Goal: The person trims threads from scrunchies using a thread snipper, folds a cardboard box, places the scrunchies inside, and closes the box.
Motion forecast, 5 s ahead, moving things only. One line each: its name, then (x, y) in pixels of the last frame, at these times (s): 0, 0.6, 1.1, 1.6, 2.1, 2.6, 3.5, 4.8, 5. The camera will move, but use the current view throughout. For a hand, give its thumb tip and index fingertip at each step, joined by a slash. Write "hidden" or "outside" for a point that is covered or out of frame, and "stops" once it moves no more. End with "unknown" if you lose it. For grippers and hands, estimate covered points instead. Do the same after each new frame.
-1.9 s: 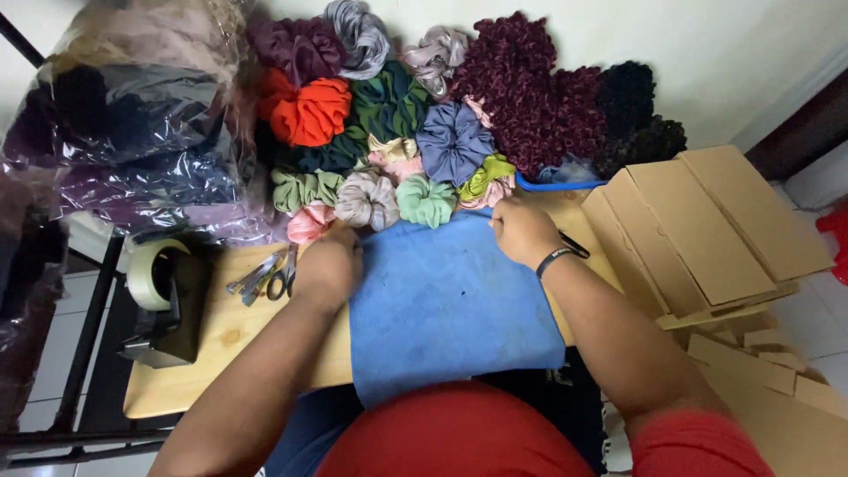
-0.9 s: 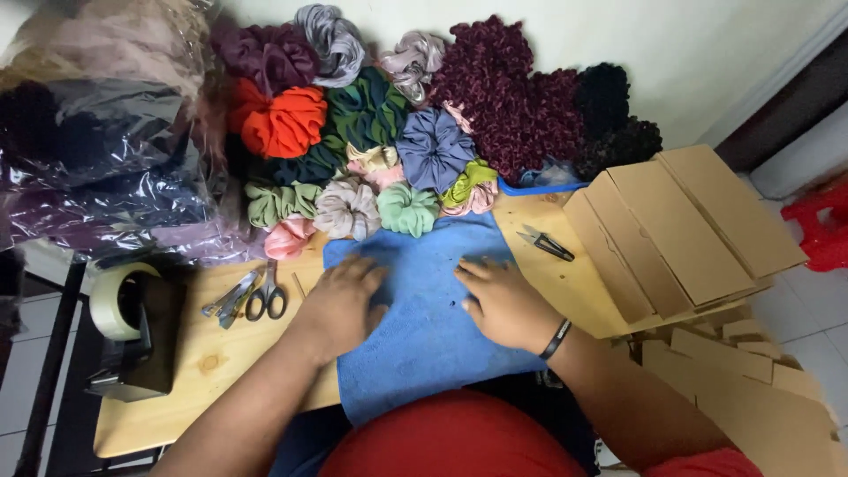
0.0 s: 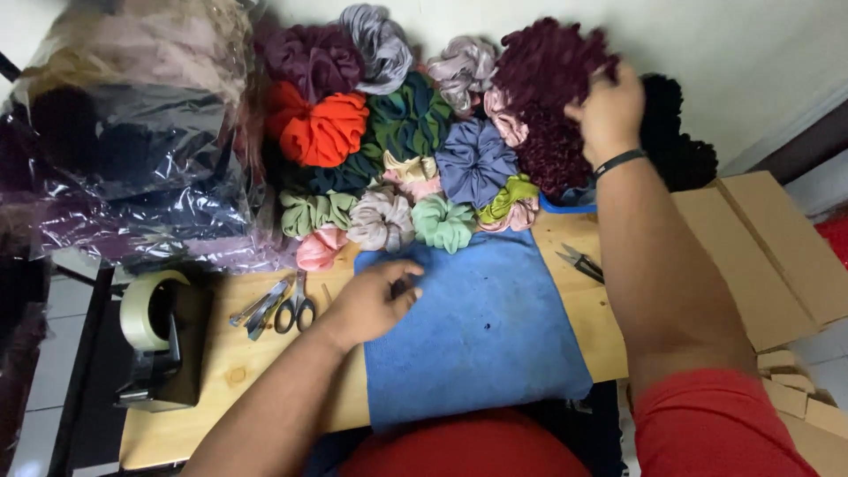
blue cloth: (470, 329) (470, 329) (479, 346) (481, 329) (478, 328) (502, 339) (491, 332) (483, 347) (485, 358)
fluffy burgundy scrunchie: (550, 69) (460, 313) (429, 295) (435, 265) (452, 273) (381, 249) (305, 331) (293, 354) (293, 354)
left hand: (415, 296)/(420, 272) (437, 312)/(423, 261) (406, 282)/(405, 265) (418, 247)/(408, 229) (433, 278)/(418, 247) (355, 249)/(327, 216) (278, 326)/(266, 289) (443, 456)/(452, 440) (451, 366)/(450, 340)
right hand: (594, 73)/(604, 64) (565, 243)/(559, 233) (556, 283)/(555, 262) (548, 211)/(552, 203) (568, 282)/(565, 259) (579, 375)/(562, 353) (566, 285)/(576, 262) (543, 430)/(544, 404) (524, 315)/(524, 289)

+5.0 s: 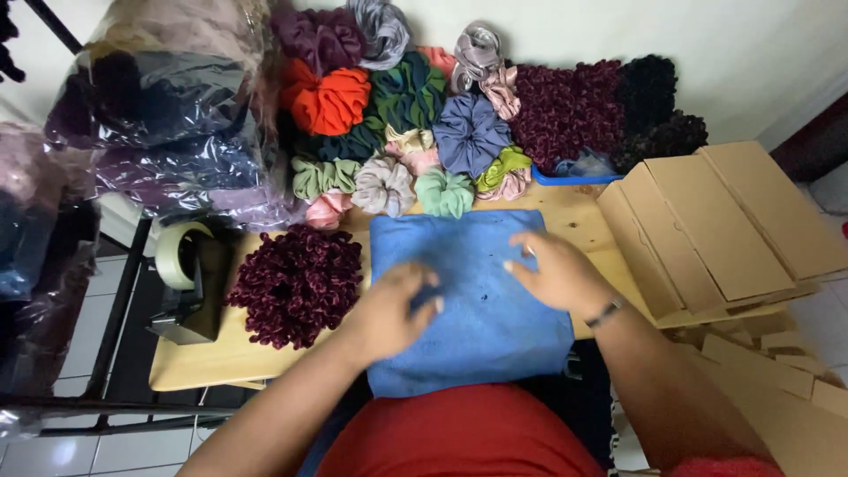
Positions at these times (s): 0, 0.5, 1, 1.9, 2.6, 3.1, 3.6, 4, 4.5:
blue cloth: (469, 302) (468, 287) (466, 285) stops
fluffy burgundy scrunchie: (297, 285) (297, 285) (297, 285) (430, 223) (452, 216) (444, 205) (435, 201) (445, 213) (445, 217)
black thread snipper: hidden hidden hidden (502, 213) hidden hidden hidden hidden (464, 207)
left hand: (437, 309)/(437, 286) (440, 243)/(415, 210) (418, 265)/(410, 223) (417, 223)/(415, 189) (422, 212)/(435, 209) (441, 221)/(438, 194) (430, 207)/(431, 190) (435, 236)/(434, 225) (442, 227)/(428, 181)
right hand: (509, 268)/(510, 246) (480, 227)/(481, 197) (525, 236)/(529, 212) (487, 191)/(487, 187) (461, 175)/(445, 175) (460, 179)/(434, 166) (451, 200)/(437, 177) (480, 177)/(463, 165) (454, 202)/(439, 193)

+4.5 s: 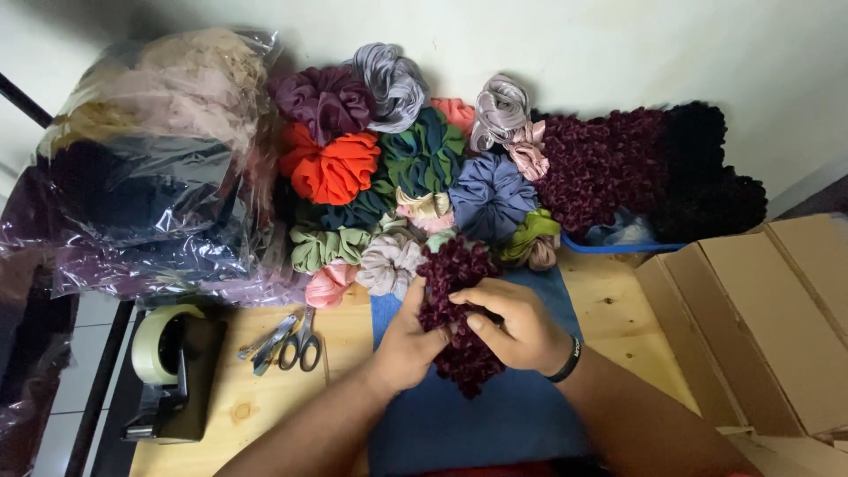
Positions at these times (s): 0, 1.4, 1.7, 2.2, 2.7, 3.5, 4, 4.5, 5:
fluffy burgundy scrunchie: (461, 315) (469, 333) (473, 327) (468, 336) (462, 330) (462, 294) (477, 285) (432, 300) (442, 308)
black thread snipper: (485, 314) (495, 309) (510, 273) (503, 287) (496, 303) hidden hidden hidden (485, 322)
left hand: (457, 322)/(442, 263) (461, 329)/(457, 281) (452, 332)/(458, 324) (468, 329)/(467, 293) (447, 314)/(466, 283) (446, 329)/(453, 310) (408, 281)/(420, 283) (443, 306)/(437, 272) (452, 307)/(458, 298)
right hand: (473, 309)/(455, 294) (483, 307)/(464, 291) (503, 280)/(484, 254) (493, 301)/(466, 292) (492, 309)/(468, 270) (480, 314)/(476, 261) (490, 279)/(492, 259) (504, 301)/(470, 269) (478, 323)/(450, 291)

